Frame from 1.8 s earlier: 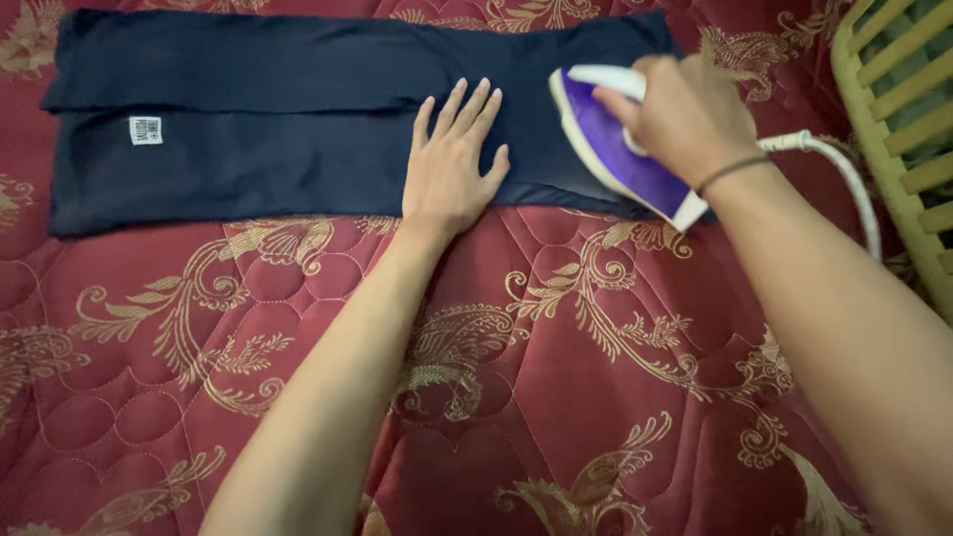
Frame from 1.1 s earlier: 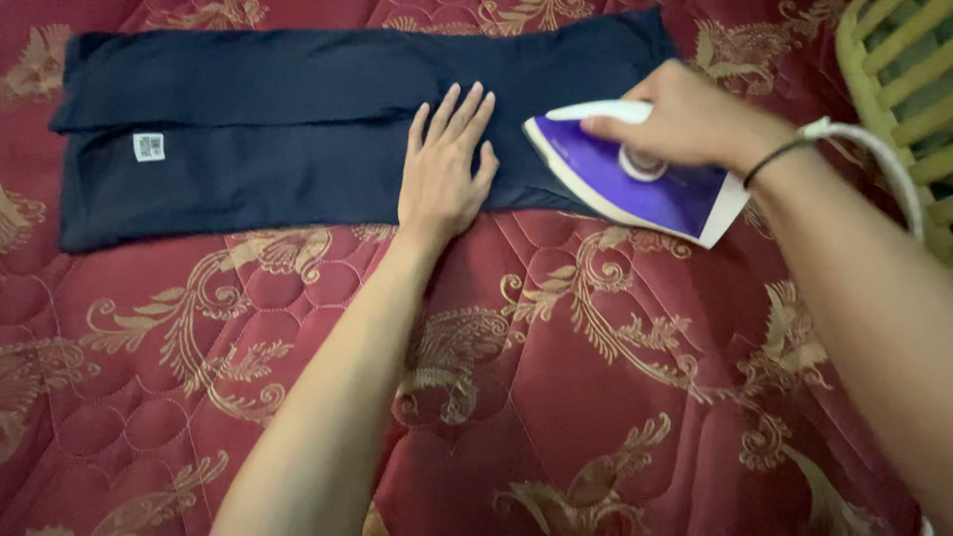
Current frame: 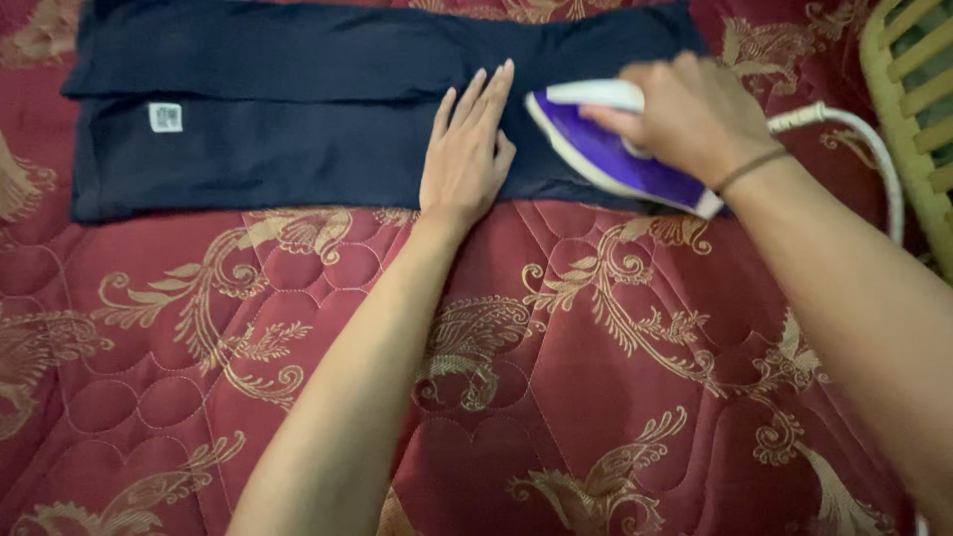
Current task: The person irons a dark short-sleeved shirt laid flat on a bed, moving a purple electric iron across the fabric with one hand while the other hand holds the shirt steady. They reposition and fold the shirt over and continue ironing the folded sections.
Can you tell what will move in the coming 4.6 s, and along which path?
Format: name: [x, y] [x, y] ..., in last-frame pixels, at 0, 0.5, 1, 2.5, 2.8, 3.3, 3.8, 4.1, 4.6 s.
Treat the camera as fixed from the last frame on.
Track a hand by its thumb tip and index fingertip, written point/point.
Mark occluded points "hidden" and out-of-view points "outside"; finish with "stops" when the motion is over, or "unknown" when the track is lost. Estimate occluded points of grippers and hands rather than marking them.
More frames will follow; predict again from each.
purple and white electric iron: [625, 146] [624, 147] [790, 39] [802, 24] stops
left hand: [495, 136]/[505, 61] [498, 124]/[502, 57] [509, 135]/[515, 80] [498, 166]/[515, 146] [500, 155]/[510, 144] [499, 164]/[512, 147] [525, 101]/[511, 80] [518, 122]/[524, 68] [520, 44]/outside
right hand: [586, 114]/[622, 103] [577, 107]/[615, 118] outside/[827, 0] [668, 207]/[663, 196] [668, 198]/[668, 196] [659, 183]/[673, 167] [678, 132]/[665, 109] [644, 118]/[664, 104] [634, 47]/[651, 7]

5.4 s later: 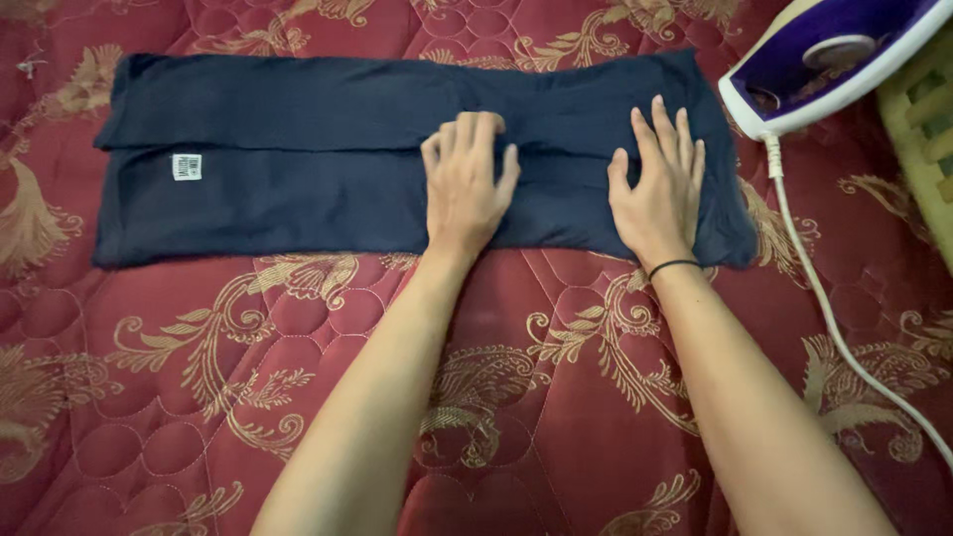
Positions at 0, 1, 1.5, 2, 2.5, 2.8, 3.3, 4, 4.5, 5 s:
purple and white electric iron: [822, 67] [822, 67] [811, 76] [726, 155] [686, 175] [672, 172] [679, 156] [686, 157] [618, 135] [617, 134]
left hand: [512, 150]/[500, 126] [520, 147]/[525, 95] [515, 151]/[523, 99] [524, 147]/[521, 102] [518, 149]/[522, 107] [517, 148]/[515, 102] [517, 149]/[507, 99] [506, 151]/[501, 96] stops
right hand: [617, 157]/[635, 112] [631, 146]/[642, 118] [798, 107]/[884, 84] [718, 151]/[705, 98] [666, 107]/[697, 108] [651, 120]/[677, 116] [653, 96]/[693, 101] [655, 110]/[688, 120] [579, 101]/[601, 82] [580, 93]/[622, 95]

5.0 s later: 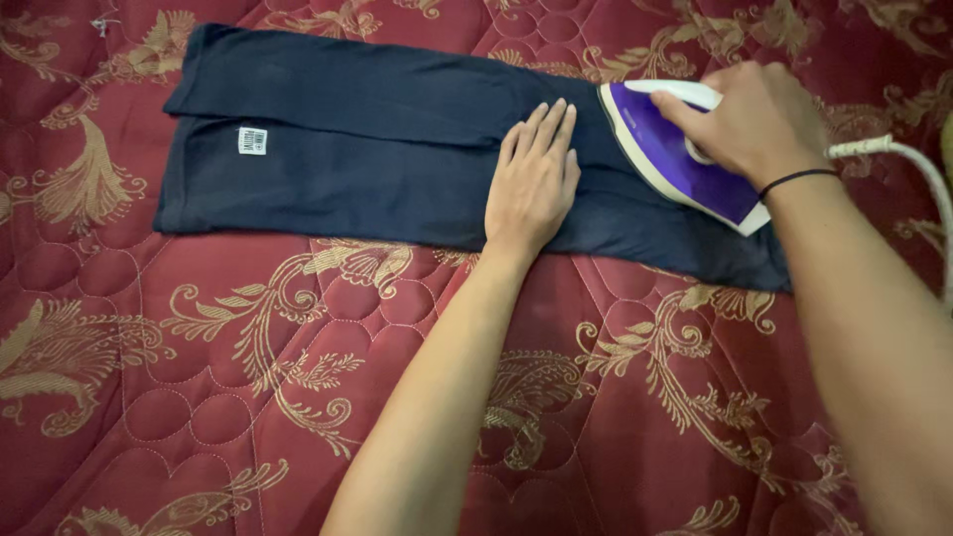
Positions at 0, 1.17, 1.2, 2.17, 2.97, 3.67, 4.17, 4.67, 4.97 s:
purple and white electric iron: [688, 152] [680, 146] [682, 143] hidden [757, 188] [743, 171] [747, 209] [749, 183] [733, 171]
left hand: [573, 156]/[569, 105] [565, 160]/[567, 104] [564, 160]/[567, 103] [566, 167]/[590, 116] [581, 156]/[587, 112] [576, 161]/[581, 112] [568, 188]/[580, 126] [565, 187]/[575, 125] [560, 192]/[588, 136]
right hand: [655, 108]/[696, 113] [641, 123]/[693, 111] [642, 112]/[699, 105] unknown

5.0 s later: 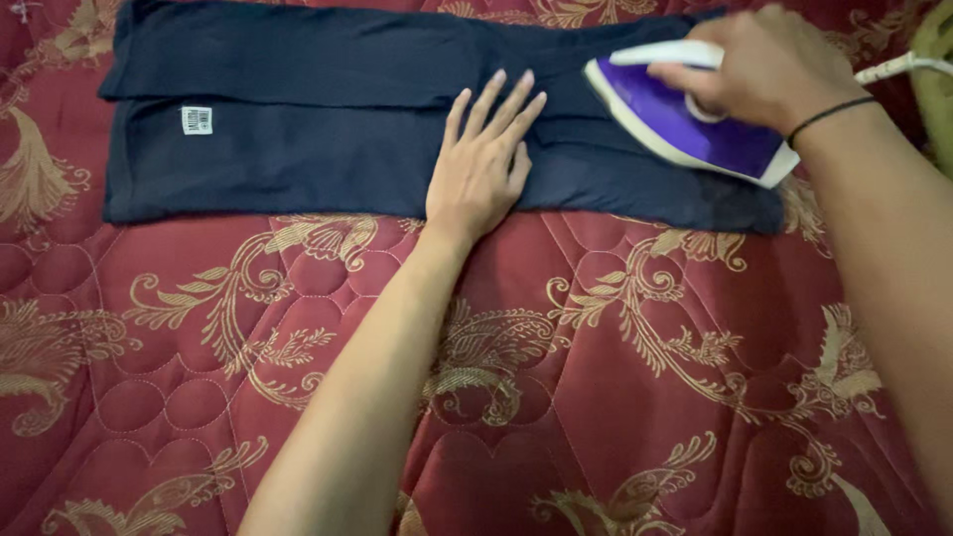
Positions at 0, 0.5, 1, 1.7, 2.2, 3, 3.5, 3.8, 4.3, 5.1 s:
purple and white electric iron: [691, 113] [672, 123] [645, 115] [638, 110] [629, 95] [838, 36] [828, 11] stops
left hand: [520, 150]/[541, 89] [524, 154]/[534, 94] [523, 153]/[532, 96] [521, 147]/[522, 81] [523, 147]/[526, 78] [522, 145]/[526, 86] [523, 145]/[528, 85] [578, 196]/[591, 128] [701, 221]/[698, 202] [242, 217]/[254, 138]
right hand: [656, 83]/[686, 61] [624, 84]/[660, 85] [601, 90]/[648, 68] [596, 84]/[647, 62] [585, 64]/[638, 47] outside outside [875, 14]/outside [672, 115]/[679, 55] [714, 235]/[708, 132]

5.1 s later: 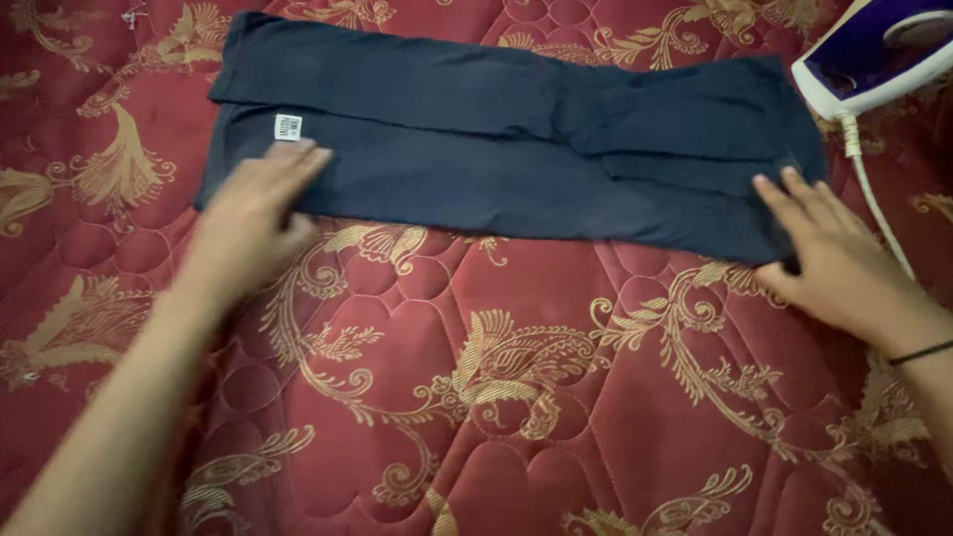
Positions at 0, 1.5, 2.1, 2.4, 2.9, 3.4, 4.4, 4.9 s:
dark navy short-sleeved shirt: [514, 144] [505, 155] [432, 160] [466, 154] [475, 149] [553, 155] [535, 158] [527, 159]
left hand: [310, 217]/[331, 146] [224, 117]/[206, 120] [120, 155]/[196, 198] [163, 148]/[258, 125] [119, 96]/[221, 46] [403, 81]/[440, 65] [335, 219]/[320, 204] [345, 236]/[327, 212]
right hand: [757, 271]/[757, 170] [300, 182]/[289, 137] [183, 184]/[188, 168] [175, 176]/[185, 158] [204, 100]/[239, 31] [419, 96]/[439, 53] [394, 219]/[404, 182] [404, 88]/[417, 81]

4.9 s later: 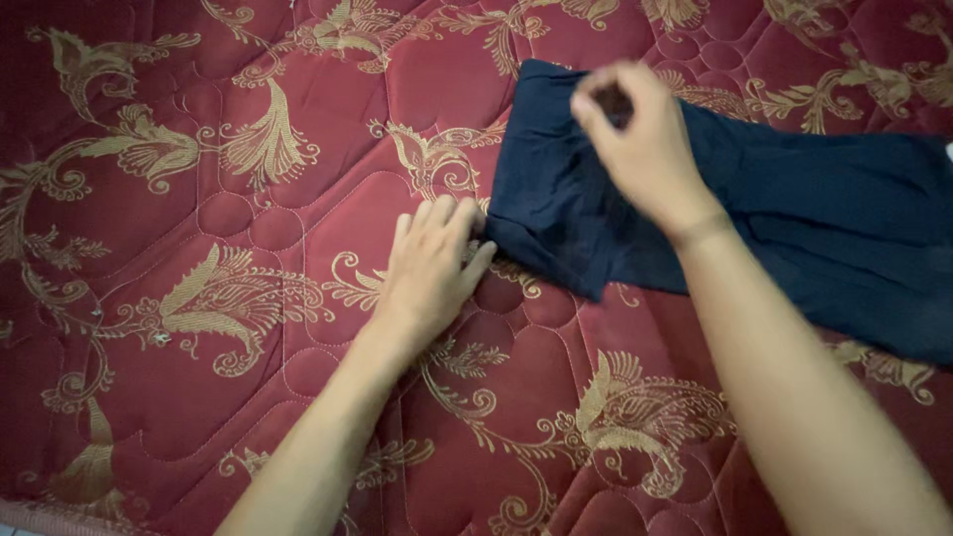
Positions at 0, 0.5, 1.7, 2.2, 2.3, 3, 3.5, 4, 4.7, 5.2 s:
dark navy short-sleeved shirt: [712, 208] [670, 201] [713, 212] [711, 202] [713, 193] [709, 199] [725, 206] [710, 208] [745, 211] [716, 207]
left hand: [489, 250]/[479, 224] [479, 269]/[475, 265] [576, 293]/[589, 257] [532, 113]/[533, 103] [503, 69]/[506, 49] [510, 39]/[512, 30] [522, 61]/[520, 61] [518, 38]/[514, 26] [555, 125]/[557, 121] [532, 80]/[543, 85]
right hand: [579, 112]/[589, 107] [549, 62]/[556, 67] [624, 101]/[651, 81] [609, 100]/[630, 83] [584, 156]/[605, 133] [509, 284]/[498, 261] [622, 78]/[640, 87] [624, 66]/[639, 74] [684, 101]/[688, 96] [916, 173]/outside

